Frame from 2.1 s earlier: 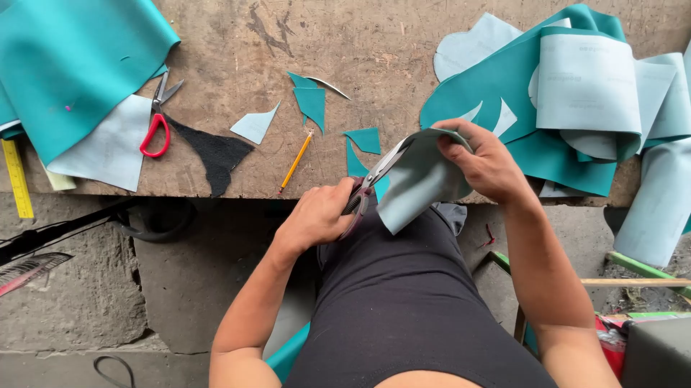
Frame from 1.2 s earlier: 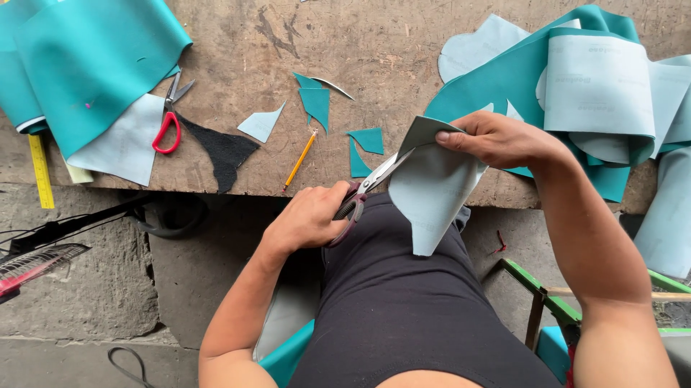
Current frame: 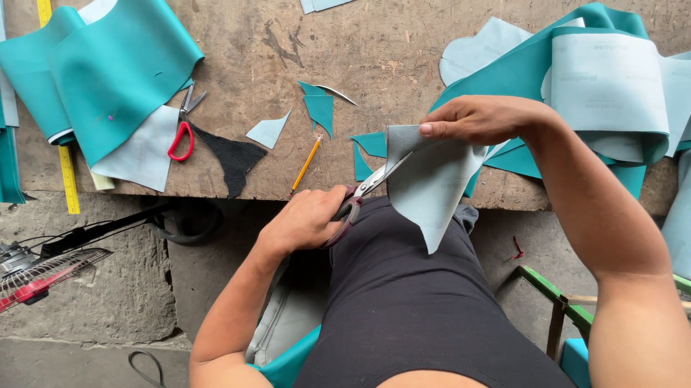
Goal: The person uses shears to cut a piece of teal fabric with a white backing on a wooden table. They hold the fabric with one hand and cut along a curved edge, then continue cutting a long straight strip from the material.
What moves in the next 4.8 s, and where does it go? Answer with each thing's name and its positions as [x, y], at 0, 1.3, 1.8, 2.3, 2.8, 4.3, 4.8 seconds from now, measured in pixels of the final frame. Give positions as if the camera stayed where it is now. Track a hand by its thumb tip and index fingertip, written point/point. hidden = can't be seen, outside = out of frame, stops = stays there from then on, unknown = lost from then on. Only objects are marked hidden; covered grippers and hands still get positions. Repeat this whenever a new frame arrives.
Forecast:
large shears with dark maroon handles: [361, 192] [366, 193] [365, 192] [359, 197] [363, 194] [371, 191] [355, 171]
long teal fabric piece with white backing: [441, 167] [440, 174] [440, 174] [438, 176] [439, 177] [433, 180] [417, 153]
left hand: [341, 221]/[336, 206] [344, 221]/[341, 206] [341, 220]/[339, 204] [335, 223]/[331, 209] [345, 221]/[343, 204] [354, 214]/[348, 200] [347, 202]/[340, 193]
right hand: [426, 126]/[424, 150] [405, 144]/[400, 167] [409, 145]/[389, 146] [427, 152]/[400, 146] [432, 159]/[399, 150] [422, 163]/[386, 160] [453, 123]/[457, 80]

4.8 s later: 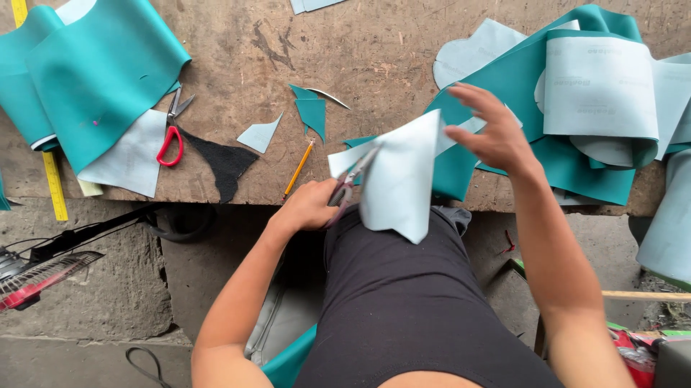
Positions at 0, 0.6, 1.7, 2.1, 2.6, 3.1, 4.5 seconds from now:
large shears with dark maroon handles: [348, 180] [343, 153] [409, 163] [358, 191] [365, 169] [364, 174] [392, 213]
long teal fabric piece with white backing: [410, 162] [428, 136] [471, 87] [473, 98] [477, 105] [481, 104] [494, 116]
left hand: [341, 211]/[333, 201] [373, 170]/[350, 167] [435, 178]/[420, 174] [384, 206]/[372, 201] [392, 174]/[382, 173] [398, 176]/[379, 173] [400, 249]/[391, 229]
right hand: [445, 133]/[449, 89] [445, 176]/[465, 173] [441, 161]/[461, 152] [451, 168]/[459, 162] [453, 187]/[457, 171] [442, 172]/[455, 156] [421, 186]/[401, 158]

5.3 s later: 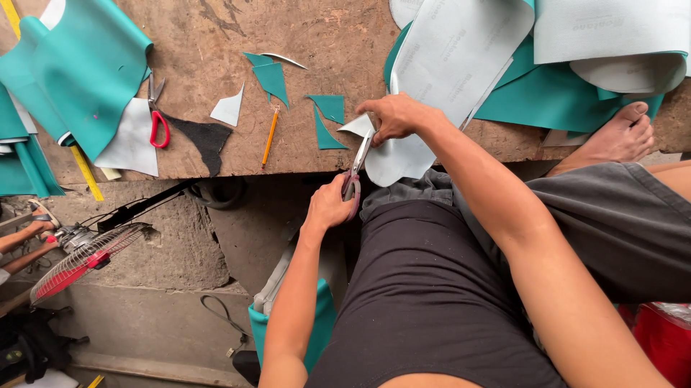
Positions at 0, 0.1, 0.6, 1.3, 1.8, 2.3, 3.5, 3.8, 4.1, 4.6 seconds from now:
large shears with dark maroon handles: [355, 170] [356, 170] [354, 171] [353, 171] [340, 183] [361, 177] [363, 180] [361, 175] [368, 162] [368, 161]
left hand: [355, 200]/[350, 183] [355, 199]/[350, 185] [359, 198]/[350, 190] [356, 200]/[349, 190] [344, 212]/[338, 199] [364, 205]/[361, 194] [368, 208]/[361, 201] [370, 202]/[359, 199] [372, 188]/[360, 186] [370, 186]/[359, 181]
right hand: [375, 143]/[357, 113] [375, 142]/[358, 113] [374, 141]/[359, 115] [373, 142]/[359, 117] [367, 93]/[365, 70] [396, 145]/[389, 103] [398, 149]/[398, 102] [399, 150]/[394, 106] [389, 143]/[392, 108] [386, 145]/[394, 102]

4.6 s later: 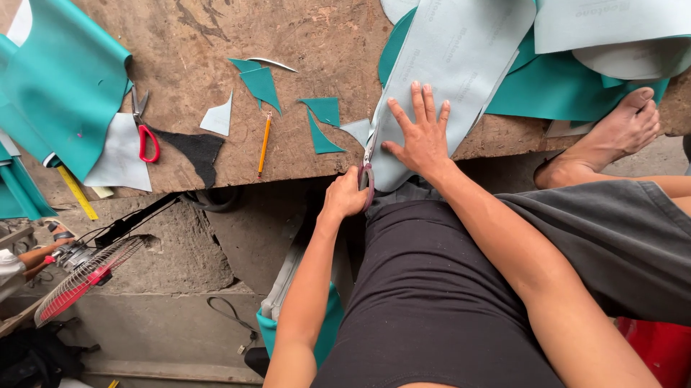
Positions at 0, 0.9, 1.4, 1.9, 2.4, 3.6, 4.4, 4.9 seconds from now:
long teal fabric piece with white backing: [459, 70] [455, 68] [454, 70] [451, 69] [447, 69] [441, 73] [429, 78] [422, 82]
left hand: [370, 189]/[358, 184] [376, 182]/[361, 179] [376, 176]/[361, 175] [376, 183]/[359, 183] [374, 182]/[360, 178] [381, 177]/[365, 178] [370, 201]/[356, 195] [366, 191]/[355, 189]
right hand: [384, 145]/[389, 101] [384, 146]/[393, 96] [383, 146]/[393, 96] [384, 156]/[389, 100] [382, 160]/[387, 102] [380, 166]/[384, 111] [371, 151]/[380, 107] [370, 156]/[377, 111]

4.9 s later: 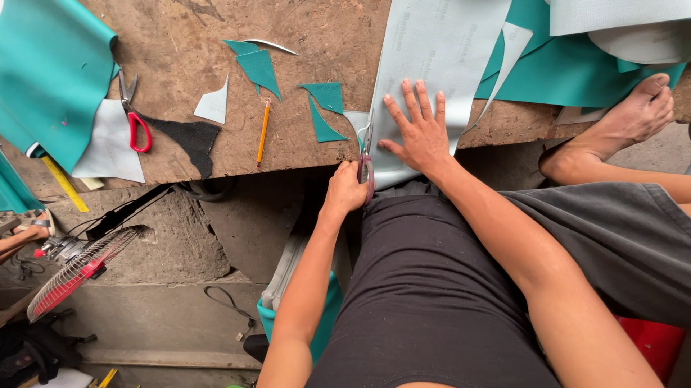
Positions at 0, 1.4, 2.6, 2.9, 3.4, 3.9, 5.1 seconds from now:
large shears with dark maroon handles: [366, 154] [369, 148] [371, 135] [371, 133] [372, 129] [374, 122] [378, 104]
long teal fabric piece with white backing: [435, 65] [436, 65] [439, 56] [439, 58] [437, 57] [438, 57] [441, 50]
left hand: [373, 181]/[361, 178] [375, 178]/[364, 170] [382, 163]/[368, 160] [381, 162]/[368, 158] [381, 157]/[369, 154] [385, 148]/[370, 148] [386, 135]/[370, 127]

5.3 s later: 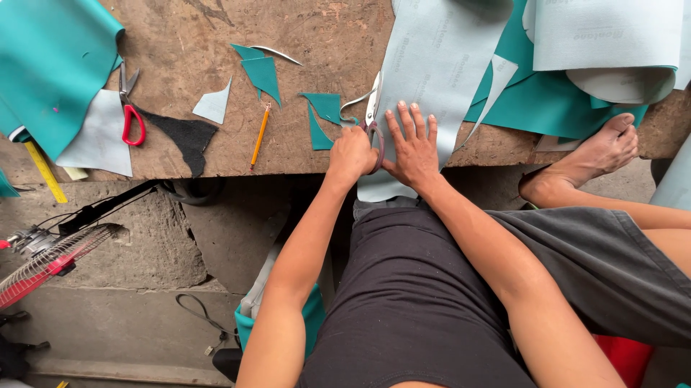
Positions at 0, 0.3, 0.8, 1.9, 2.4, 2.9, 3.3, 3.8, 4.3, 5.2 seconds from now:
large shears with dark maroon handles: [370, 122] [371, 121] [370, 127] [375, 116] [377, 113] [378, 108] [379, 107] [380, 106] [380, 103] [380, 98]
left hand: [374, 153]/[358, 140] [371, 151]/[358, 136] [378, 159]/[359, 146] [384, 147]/[369, 142] [386, 145]/[372, 139] [386, 139]/[371, 134] [389, 139]/[373, 132] [390, 138]/[374, 131] [385, 136]/[372, 130] [391, 132]/[376, 126]

